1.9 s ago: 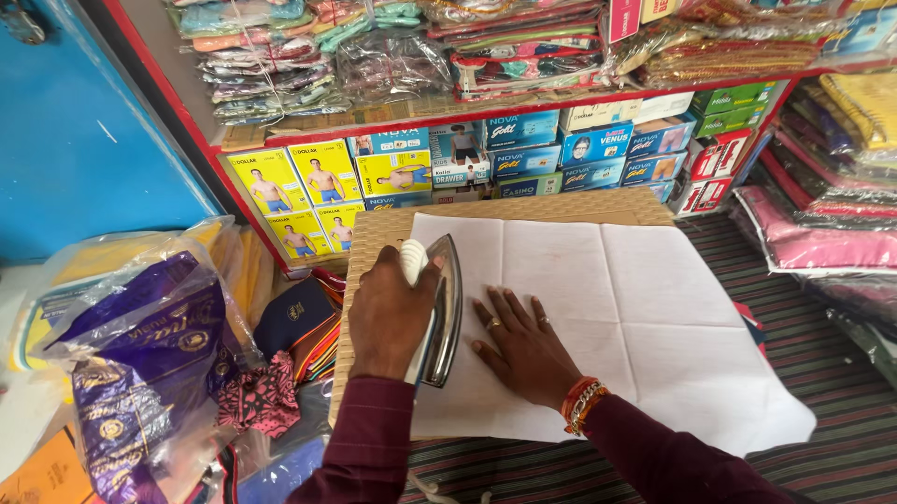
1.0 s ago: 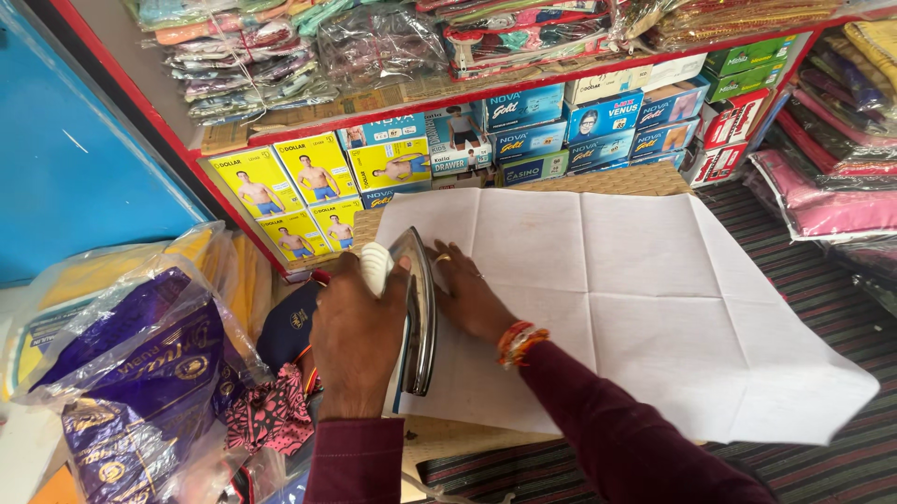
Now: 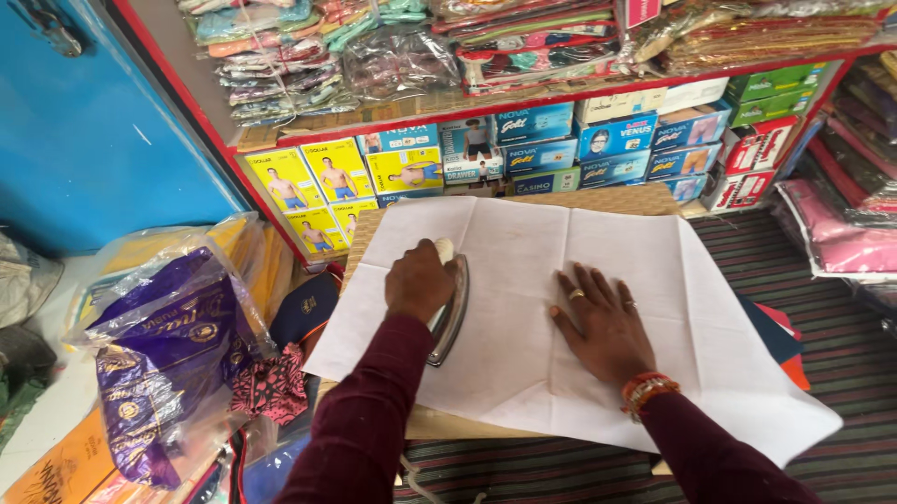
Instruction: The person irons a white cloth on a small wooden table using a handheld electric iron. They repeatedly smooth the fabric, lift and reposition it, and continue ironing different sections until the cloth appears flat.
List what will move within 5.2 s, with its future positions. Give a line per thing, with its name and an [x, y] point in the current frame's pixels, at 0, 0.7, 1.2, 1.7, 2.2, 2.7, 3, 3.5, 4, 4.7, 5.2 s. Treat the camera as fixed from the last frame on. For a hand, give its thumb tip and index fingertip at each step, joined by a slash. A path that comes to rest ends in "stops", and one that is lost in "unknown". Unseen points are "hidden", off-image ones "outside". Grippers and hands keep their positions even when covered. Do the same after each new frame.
electric iron: [442, 301] [453, 313] [478, 300] [498, 322] [518, 350] [525, 367] [491, 354] [481, 332] [513, 329] [488, 319] [513, 324]
left hand: [461, 259]/[432, 259] [473, 278]/[443, 271] [499, 264]/[470, 257] [519, 281]/[493, 273] [540, 315]/[513, 305] [554, 337]/[527, 321] [511, 311]/[481, 303] [504, 288]/[471, 285] [531, 289]/[503, 284] [506, 285]/[479, 276] [554, 295]/[523, 285]
right hand: [554, 312]/[564, 273] [558, 308]/[571, 270] [561, 306]/[571, 269] [598, 311]/[609, 269] [594, 314]/[608, 275] [594, 314]/[607, 277] [588, 312]/[600, 274] [539, 321]/[540, 276] [564, 302]/[571, 263] [573, 303]/[579, 267] [577, 300]/[579, 266]

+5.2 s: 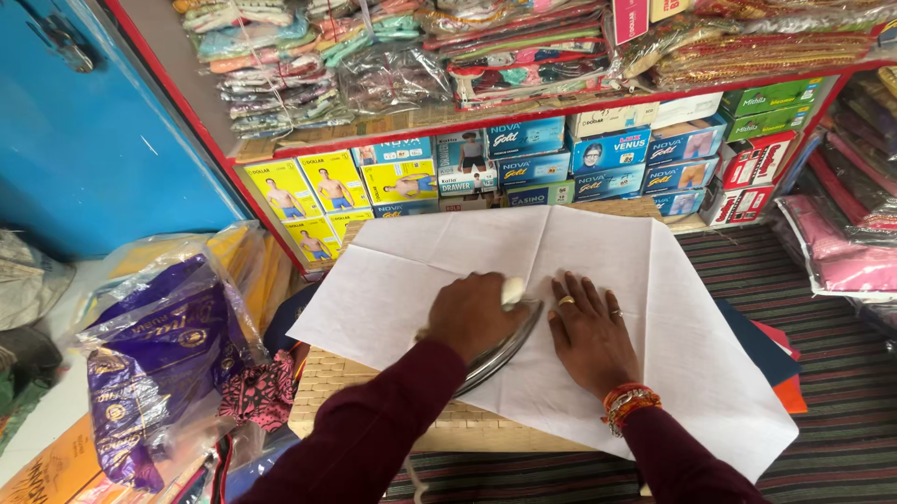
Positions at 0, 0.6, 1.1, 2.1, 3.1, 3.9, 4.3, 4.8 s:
electric iron: [488, 336] [467, 292] [465, 289] [410, 340] [411, 311] [472, 304] [463, 314] [490, 322]
white cloth: [541, 319] [541, 316] [539, 317] [536, 320] [521, 311] [516, 318] stops
left hand: [528, 308]/[501, 298] [508, 293]/[484, 272] [508, 297]/[486, 272] [454, 347]/[441, 322] [432, 266]/[403, 273] [498, 264]/[471, 267] [487, 281]/[456, 278] [519, 292]/[489, 284]
right hand: [554, 314]/[558, 280] [556, 310]/[564, 278] [558, 311]/[566, 275] [556, 311]/[567, 277] [501, 348]/[504, 299] [593, 332]/[607, 292] [624, 336]/[644, 291] [636, 334]/[650, 295]

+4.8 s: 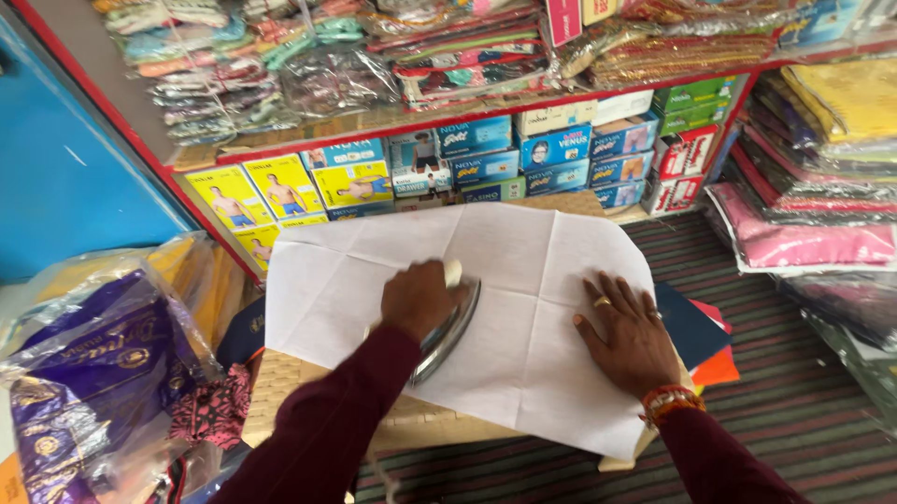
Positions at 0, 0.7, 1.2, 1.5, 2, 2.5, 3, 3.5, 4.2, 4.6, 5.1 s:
electric iron: [443, 321] [514, 312] [477, 314] [475, 356] [476, 384] [490, 380] [510, 330] [454, 301] [413, 337] [358, 312] [397, 340]
white cloth: [468, 315] [458, 310] [457, 311] [457, 311] [455, 309] [464, 305] [464, 311] [462, 314] [467, 317] [461, 321] [464, 335]
left hand: [469, 289]/[440, 284] [546, 283]/[519, 275] [519, 293]/[485, 279] [517, 359]/[497, 325] [521, 400]/[503, 370] [538, 385]/[515, 358] [543, 309]/[512, 302] [491, 272]/[457, 266] [435, 300]/[412, 300] [381, 265]/[349, 273] [419, 298]/[389, 296]
right hand: [579, 322]/[591, 284] [579, 323]/[574, 290] [580, 321]/[577, 289] [582, 321]/[578, 288] [580, 321]/[577, 288] [584, 320]/[581, 287] [587, 321]/[585, 288] [588, 323]/[586, 289] [505, 316]/[494, 276] [420, 377]/[416, 327] [460, 334]/[454, 296]

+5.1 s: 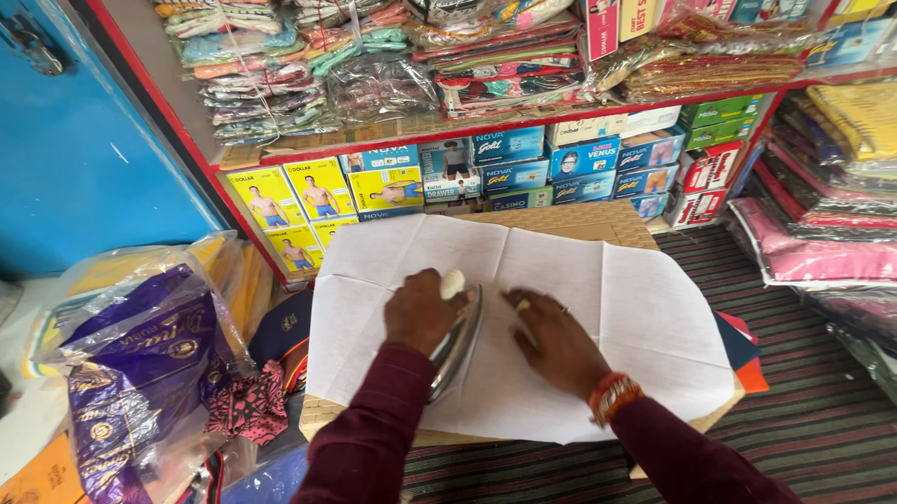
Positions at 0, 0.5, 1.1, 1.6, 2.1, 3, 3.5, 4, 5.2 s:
electric iron: [448, 333] [493, 270] [484, 271] [445, 281] [417, 285] [415, 311] [468, 297] [501, 264] [564, 293]
left hand: [472, 292]/[439, 290] [515, 236]/[489, 232] [505, 238]/[479, 236] [462, 245]/[435, 244] [432, 250]/[405, 248] [434, 276]/[407, 275] [494, 268]/[465, 264] [520, 233]/[495, 231] [592, 256]/[564, 253]
right hand: [511, 329]/[505, 292] [524, 288]/[530, 262] [518, 286]/[527, 256] [506, 291]/[518, 260] [504, 291]/[518, 262] [505, 291]/[518, 261] [516, 285]/[525, 257] [594, 295]/[605, 270] [642, 294]/[633, 261]

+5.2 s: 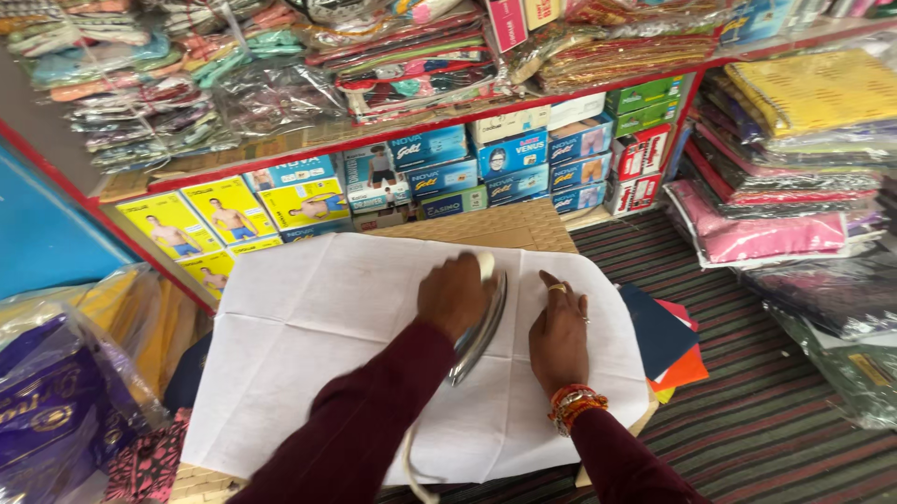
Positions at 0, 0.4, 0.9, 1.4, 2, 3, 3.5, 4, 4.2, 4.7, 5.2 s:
electric iron: [474, 318] [489, 359] [501, 304] [394, 378] [281, 330] [328, 395] [374, 343] [330, 383] [376, 362] [370, 376] [409, 410]
white cloth: [418, 356] [416, 356] [420, 360] [404, 364] [388, 357] [363, 352] [369, 360] [374, 360] [374, 356] [370, 358] [366, 354]
left hand: [498, 276]/[473, 273] [514, 320]/[492, 311] [522, 272]/[501, 265] [422, 328]/[392, 321] [281, 270]/[256, 294] [351, 357]/[331, 347] [402, 308]/[375, 303] [370, 357]/[348, 333] [424, 350]/[402, 320] [418, 373]/[401, 337] [456, 410]/[442, 367]
right hand: [553, 313]/[544, 277] [554, 316]/[548, 274] [558, 308]/[553, 276] [485, 339]/[486, 301] [344, 383]/[351, 334] [450, 349]/[453, 306] [479, 351]/[491, 306] [489, 335]/[504, 299] [499, 331]/[505, 302] [518, 321]/[516, 304] [511, 321]/[512, 299]

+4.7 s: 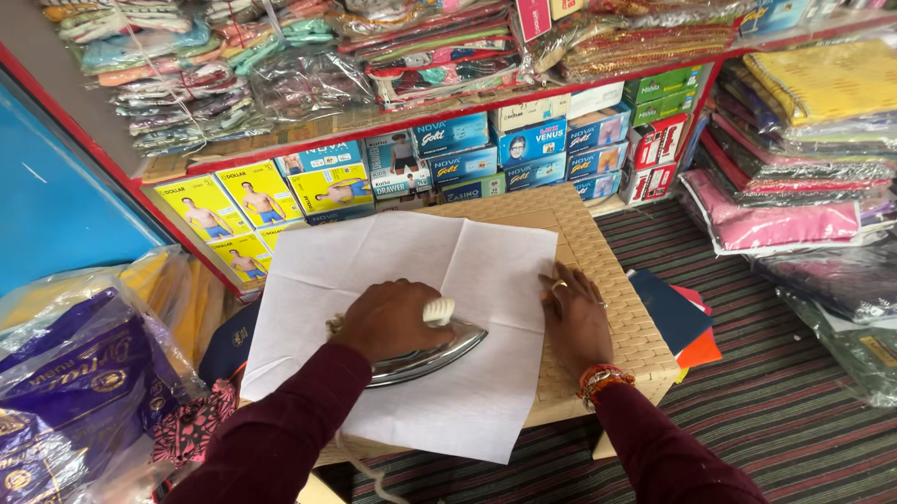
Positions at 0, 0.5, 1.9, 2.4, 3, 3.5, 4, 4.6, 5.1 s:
electric iron: [412, 340] [450, 370] [440, 387] [367, 358] [361, 340] [403, 349] [395, 376] [383, 372] [435, 300]
white cloth: [406, 328] [402, 324] [410, 316] [393, 326] [394, 309] stops
left hand: [457, 337]/[439, 306] [495, 369]/[479, 332] [482, 380]/[461, 343] [393, 320]/[371, 316] [405, 317]/[376, 294] [452, 349]/[431, 317] [437, 387]/[427, 356] [444, 369]/[420, 346] [480, 282]/[453, 274]
right hand: [546, 293]/[543, 278] [540, 293]/[539, 274] [528, 304]/[540, 278] [468, 355]/[467, 307] [461, 326]/[459, 279] [510, 322]/[514, 282] [506, 320]/[514, 278] stops

